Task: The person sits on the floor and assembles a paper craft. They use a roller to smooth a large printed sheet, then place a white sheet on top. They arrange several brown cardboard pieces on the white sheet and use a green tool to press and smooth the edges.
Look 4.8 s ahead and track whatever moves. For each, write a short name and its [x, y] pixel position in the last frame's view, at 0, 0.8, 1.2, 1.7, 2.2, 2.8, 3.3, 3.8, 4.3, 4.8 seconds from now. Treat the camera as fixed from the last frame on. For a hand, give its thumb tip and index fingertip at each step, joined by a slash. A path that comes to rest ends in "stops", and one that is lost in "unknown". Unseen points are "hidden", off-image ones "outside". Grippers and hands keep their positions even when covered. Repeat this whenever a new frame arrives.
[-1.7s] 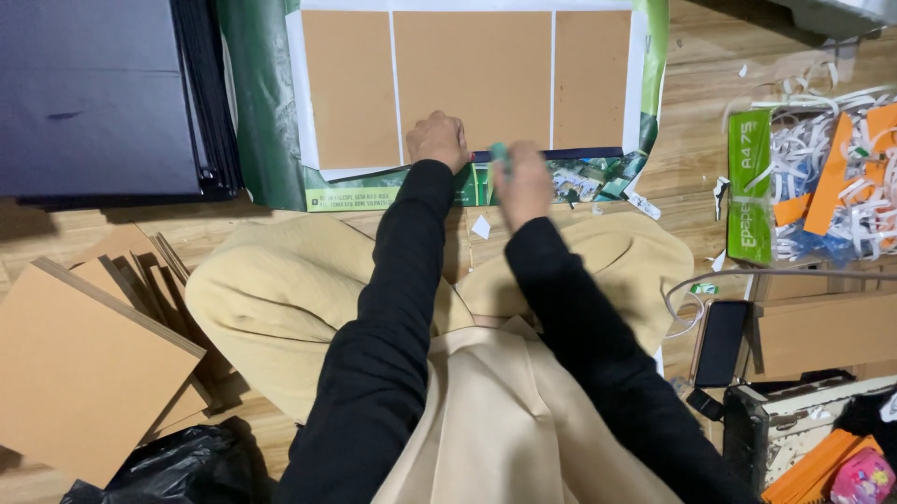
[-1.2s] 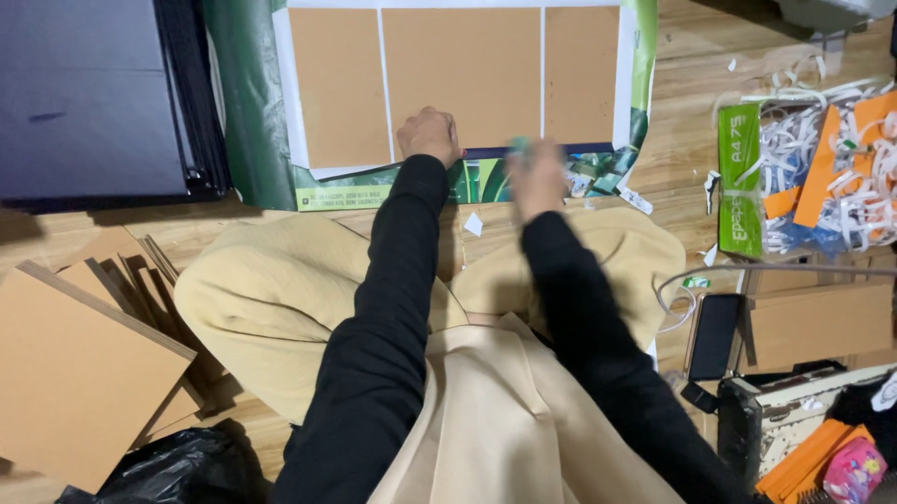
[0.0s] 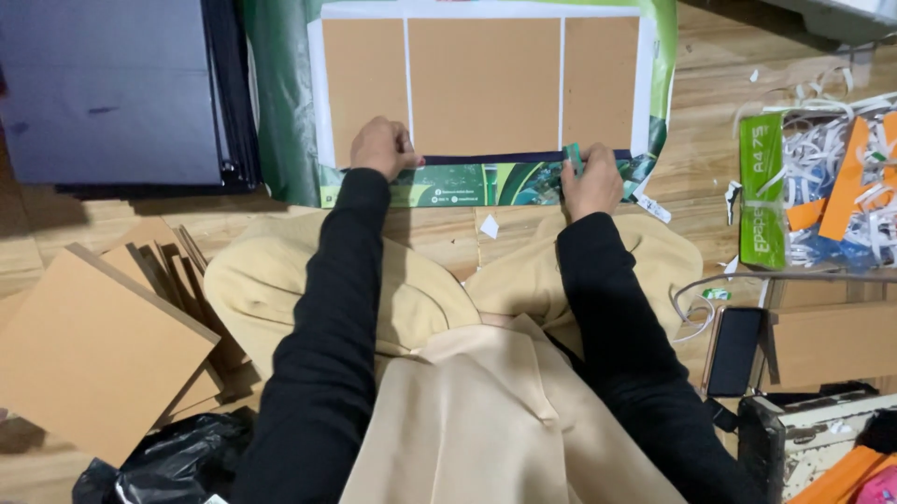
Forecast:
small green smoothing tool: [572, 155] [614, 149] [452, 161] [602, 152] [586, 150] [431, 160] [575, 165] [364, 164] [372, 172] hidden
cover sheet with three brown cardboard panels: [484, 88] [482, 87] [485, 90] [480, 88] [480, 85] [479, 88] [475, 88] [464, 91] [469, 91] [461, 82]
left hand: [422, 159]/[410, 154] [412, 151]/[407, 151] [411, 151]/[407, 151] [412, 157]/[406, 153] [398, 163]/[389, 156] [372, 163]/[360, 159] [363, 163]/[354, 153] [358, 163]/[354, 155] [364, 156]/[359, 152] [332, 144]/[352, 127]
right hand: [568, 163]/[583, 157] [597, 158]/[613, 154] [462, 169]/[472, 156] [592, 154]/[607, 151] [578, 160]/[595, 155] [435, 168]/[443, 160] [567, 164]/[577, 169] [370, 171]/[377, 167] [379, 172]/[385, 167] [357, 163]/[354, 158]

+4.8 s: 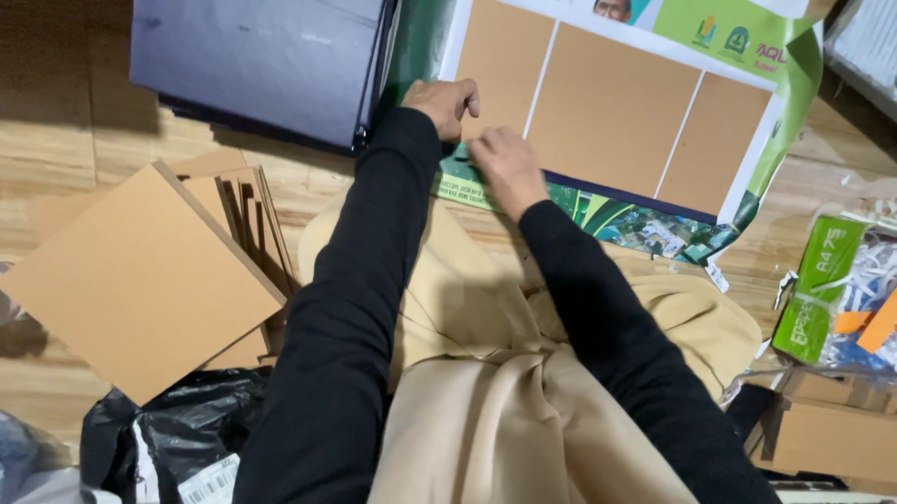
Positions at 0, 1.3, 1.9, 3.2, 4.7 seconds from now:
small green smoothing tool: hidden [513, 154] [646, 185] [677, 200] [735, 224]
left hand: [446, 126]/[472, 115] [493, 150]/[485, 104] [535, 169]/[531, 143] [574, 220]/[569, 172] [528, 169]/[516, 146]
right hand: [476, 157]/[476, 151] [514, 169]/[529, 158] [629, 194]/[650, 194] [667, 209]/[684, 207] [720, 224]/[759, 222]

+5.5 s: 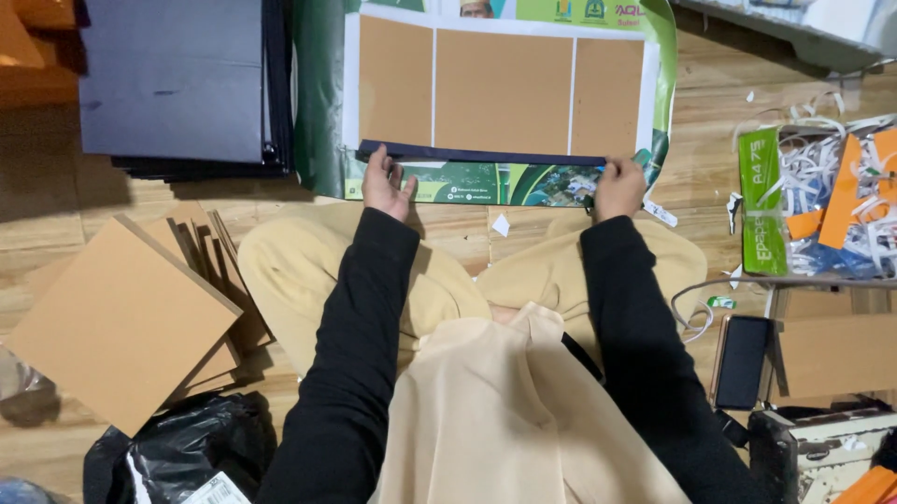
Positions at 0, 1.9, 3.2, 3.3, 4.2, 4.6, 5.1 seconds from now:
cover sheet with three brown cardboard panels: [502, 92] [522, 79] [473, 107] stops
left hand: [385, 146]/[387, 152] [569, 7]/outside [546, 176]/[543, 132] [548, 167]/[541, 130] [557, 145]/[536, 128] [551, 142]/[538, 129] [543, 138]/[539, 128]
right hand: [612, 165]/[612, 160] [557, 170]/[552, 158] [577, 144]/[572, 138] [579, 144]/[572, 139] [580, 154]/[599, 134] [579, 142]/[593, 130] [591, 139]/[608, 128]

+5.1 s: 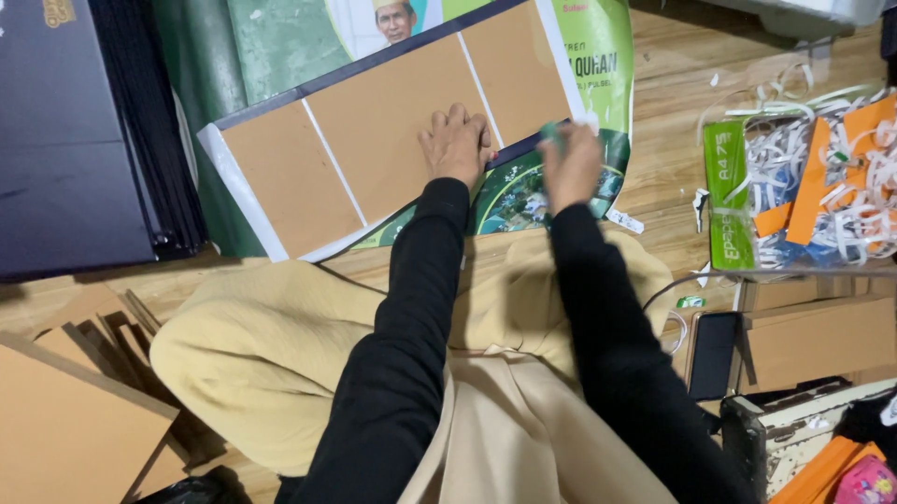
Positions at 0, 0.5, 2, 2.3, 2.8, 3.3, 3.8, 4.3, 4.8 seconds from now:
small green smoothing tool: [551, 136] [561, 120] [577, 117] [452, 182] [470, 171] [567, 129] [554, 132] [359, 228] [437, 176]
left hand: [488, 154]/[481, 146] [492, 174]/[474, 152] [441, 182]/[428, 174] [435, 183]/[424, 175] [393, 210]/[378, 210] [389, 207]/[378, 208] [345, 220]/[334, 210] stops
right hand: [542, 146]/[559, 134] [552, 131]/[571, 120] [565, 124]/[587, 118] [447, 196]/[460, 182] [468, 177]/[481, 170] [558, 137]/[578, 131] [537, 142]/[557, 135] [366, 235]/[375, 224] [442, 179]/[454, 173]

